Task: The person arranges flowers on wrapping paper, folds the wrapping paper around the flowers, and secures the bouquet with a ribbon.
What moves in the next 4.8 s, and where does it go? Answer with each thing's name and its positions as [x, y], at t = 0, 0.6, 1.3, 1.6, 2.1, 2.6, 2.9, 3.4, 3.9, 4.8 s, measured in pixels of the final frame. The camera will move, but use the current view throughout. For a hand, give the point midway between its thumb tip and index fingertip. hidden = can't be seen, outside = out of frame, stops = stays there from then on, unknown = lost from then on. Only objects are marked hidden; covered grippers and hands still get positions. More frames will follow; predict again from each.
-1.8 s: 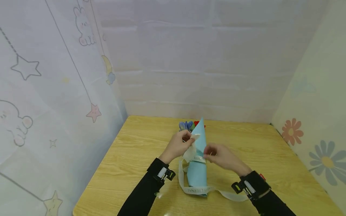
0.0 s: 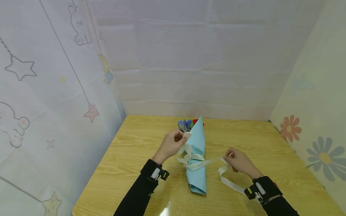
cream printed ribbon: [191, 160] [192, 160] [190, 159] [189, 158] [189, 157] [192, 158] [191, 158] [191, 158] [192, 159] [197, 156]
left hand: [190, 140] [189, 141] [188, 140] [188, 141] [191, 143] [192, 144] [191, 144] [192, 146] [193, 145] [189, 148]
right hand: [229, 158] [210, 158] [200, 161] [201, 163] [200, 158] [204, 163] [203, 164] [202, 158] [202, 165] [212, 144]

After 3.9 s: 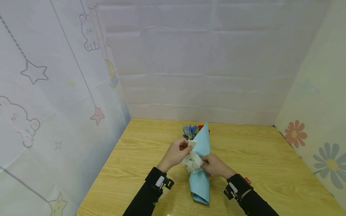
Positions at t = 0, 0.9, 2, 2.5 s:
cream printed ribbon: [195, 163] [200, 159] [204, 158] [203, 163]
left hand: [196, 149] [193, 151] [197, 156] [224, 186]
right hand: [205, 169] [215, 148] [223, 134] [214, 136]

